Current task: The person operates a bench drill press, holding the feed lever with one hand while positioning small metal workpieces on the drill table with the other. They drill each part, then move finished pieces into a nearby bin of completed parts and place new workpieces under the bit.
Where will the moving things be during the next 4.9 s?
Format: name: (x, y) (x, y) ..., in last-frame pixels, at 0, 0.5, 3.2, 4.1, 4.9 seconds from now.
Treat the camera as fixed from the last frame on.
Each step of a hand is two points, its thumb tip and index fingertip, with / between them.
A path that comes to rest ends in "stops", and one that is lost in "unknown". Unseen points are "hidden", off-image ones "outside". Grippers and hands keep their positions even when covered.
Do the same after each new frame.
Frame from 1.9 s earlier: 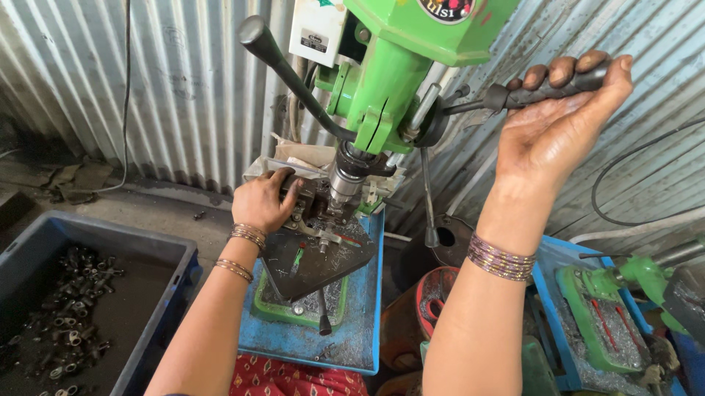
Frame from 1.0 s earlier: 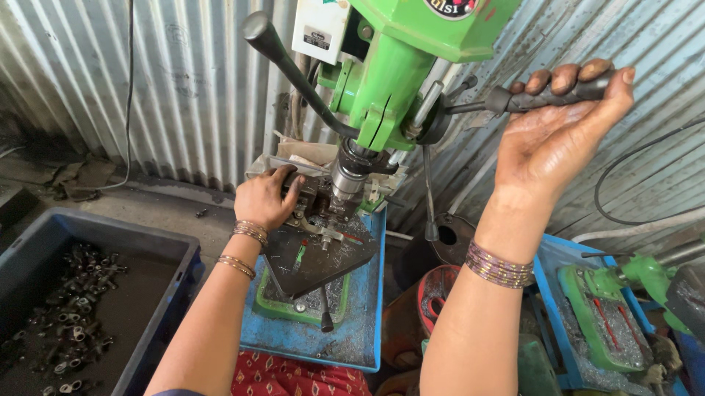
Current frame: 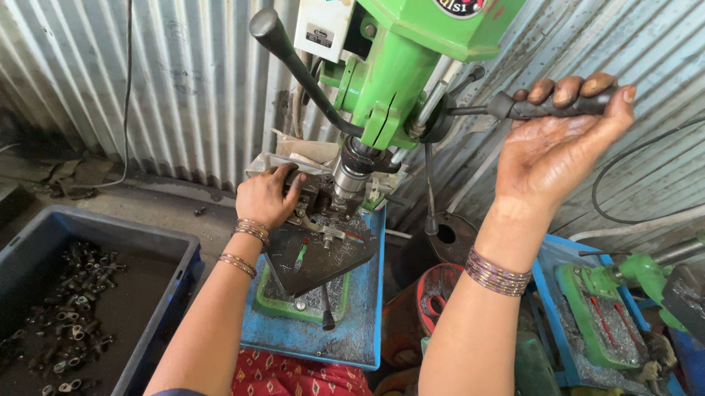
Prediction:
drill press feed lever with black grip: (532, 107) (534, 114) hidden hidden (516, 29)
metal toggle clamp lever: (303, 219) (307, 216) (274, 216) stops
handful of small metal parts: hidden hidden (60, 246) (70, 265) (71, 275)
left hand: (303, 176)/(291, 167) (305, 185)/(280, 160) (98, 257)/(70, 223) (102, 271)/(88, 237) (109, 277)/(85, 238)
right hand: (635, 95)/(583, 104) (631, 110)/(580, 120) (550, 3)/outside outside outside

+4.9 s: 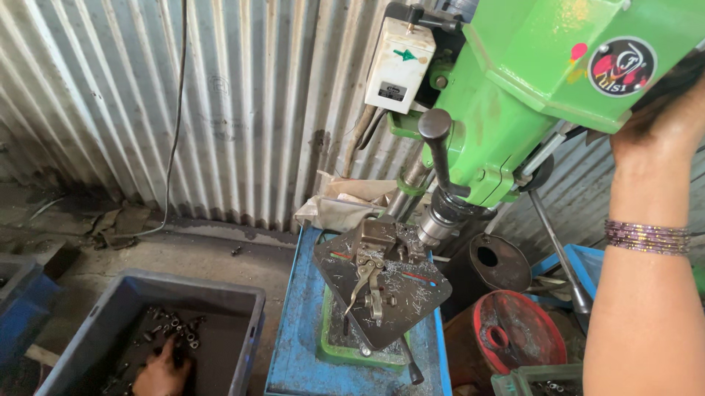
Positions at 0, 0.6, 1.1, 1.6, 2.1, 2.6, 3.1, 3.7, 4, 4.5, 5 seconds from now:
drill press feed lever with black grip: (650, 105) (635, 101) (631, 108) (649, 105) stops
handful of small metal parts: (169, 358) (137, 385) outside (497, 332) (493, 303) (513, 317) (609, 359) stops
small metal eye-end workpiece: hidden hidden hidden hidden hidden hidden hidden hidden hidden (414, 297) (419, 263)
left hand: (202, 355)/(177, 316) (139, 345)/(106, 346) (330, 385)/(326, 360) (415, 286)/(426, 289) (408, 270)/(419, 261) (441, 307)/(397, 283) (473, 346)/(466, 315) (428, 326)/(429, 302) (424, 321)/(417, 298) (432, 318)/(433, 308) (420, 265)/(414, 260)
right hand: outside/(667, 15) outside/(682, 76) outside/(688, 67) outside/(702, 65) outside/(704, 63) stops

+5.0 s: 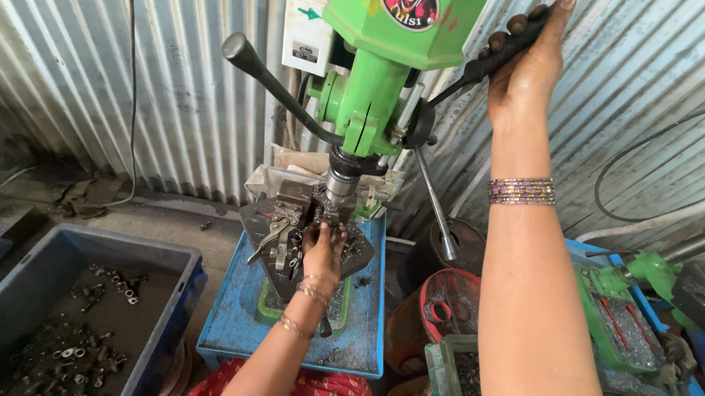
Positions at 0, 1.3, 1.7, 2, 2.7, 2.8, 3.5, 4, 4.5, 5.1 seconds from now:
drill press feed lever with black grip: (491, 62) (501, 82) (502, 86) (503, 90) (504, 94) (504, 94) (508, 95) (509, 99) (503, 104) (497, 112)
metal toggle clamp lever: (270, 238) (292, 225) (293, 225) (294, 226) (294, 225) (294, 226) (293, 226) (292, 226) (291, 225) (286, 223)
left hand: (323, 221)/(321, 217) (292, 184)/(288, 179) (292, 184)/(288, 178) (293, 184)/(289, 178) (292, 183)/(289, 178) (293, 183)/(290, 178) (291, 181)/(289, 177) (291, 181)/(288, 178) (288, 181)/(287, 177) (282, 190)/(264, 169)
right hand: (575, 4)/(535, 20) (603, 51)/(550, 55) (605, 62)/(549, 65) (604, 65)/(550, 70) (601, 78)/(550, 79) (602, 79)/(551, 80) (609, 85)/(555, 83) (609, 91)/(555, 87) (605, 98)/(550, 95) (599, 105)/(545, 107)

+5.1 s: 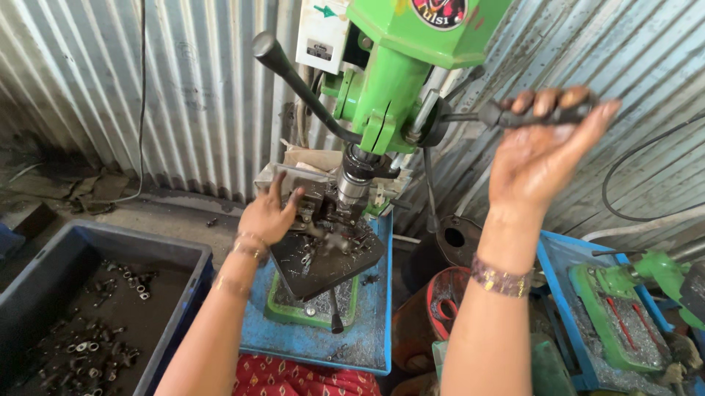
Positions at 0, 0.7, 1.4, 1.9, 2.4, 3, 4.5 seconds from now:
drill press feed lever with black grip: (518, 118) (517, 64) (515, 66) (515, 65) (514, 65) (523, 83) (524, 90)
metal toggle clamp lever: (302, 222) (282, 238) (282, 238) (282, 238) (299, 223) stops
small metal eye-end workpiece: hidden hidden (354, 253) (335, 225) (341, 219) stops
left hand: (299, 191)/(281, 169) (332, 236)/(347, 232) (353, 260)/(356, 249) (332, 220)/(333, 221) (292, 183)/(275, 168) (302, 180)/(292, 178) (303, 179)/(293, 179)
right hand: (621, 114)/(566, 113) (612, 15)/(563, 26) (605, 20)/(561, 28) (610, 14)/(562, 24) (613, 12)/(569, 16) (634, 61)/(571, 60) (617, 84)/(569, 79)

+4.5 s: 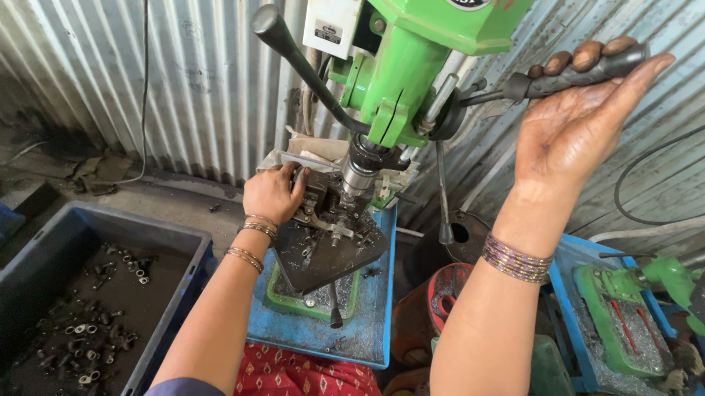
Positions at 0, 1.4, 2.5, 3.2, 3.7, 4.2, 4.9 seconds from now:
drill press feed lever with black grip: (551, 81) (549, 90) (547, 99) (538, 116) (542, 55) stops
metal toggle clamp lever: (306, 216) (307, 215) (306, 216) (307, 214) (279, 230) stops
small metal eye-end workpiece: (345, 211) (345, 211) (345, 211) (345, 211) (338, 214) (404, 303) hidden
left hand: (306, 170)/(296, 169) (307, 169)/(293, 173) (304, 168)/(292, 174) (300, 180)/(284, 172) (319, 209)/(339, 205) (407, 310)/(393, 289) (309, 267)/(295, 261)
right hand: (659, 77)/(602, 70) (655, 96)/(598, 85) (653, 106)/(594, 91) (644, 120)/(589, 111) (659, 2)/(599, 14) (655, 7)/(600, 12) (652, 7)/outside

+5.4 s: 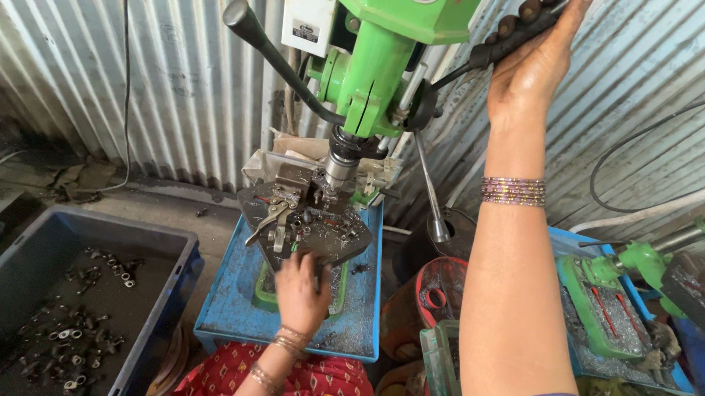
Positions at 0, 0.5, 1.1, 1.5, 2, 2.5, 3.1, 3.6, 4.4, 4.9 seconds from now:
drill press feed lever with black grip: (499, 47) (499, 45) (500, 45) (501, 65) (504, 68) (507, 71) (503, 74) (503, 77) (502, 81) (501, 89)
metal toggle clamp lever: (267, 221) (267, 221) (287, 209) (292, 210) stops
small metal eye-end workpiece: (306, 256) (320, 210) (327, 202) stops
left hand: (326, 263)/(313, 252) (319, 206)/(310, 196) (275, 162)/(262, 150) (287, 163)/(278, 158) (288, 161)/(276, 168) stops
right hand: (589, 1)/outside outside/(547, 3) outside/(548, 2) (601, 30)/(549, 38) (562, 41)/(549, 41) (571, 48)/(548, 53) (567, 54)/(545, 59) (565, 59)/(543, 65) (565, 66)/(541, 71) (564, 81)/(538, 85)

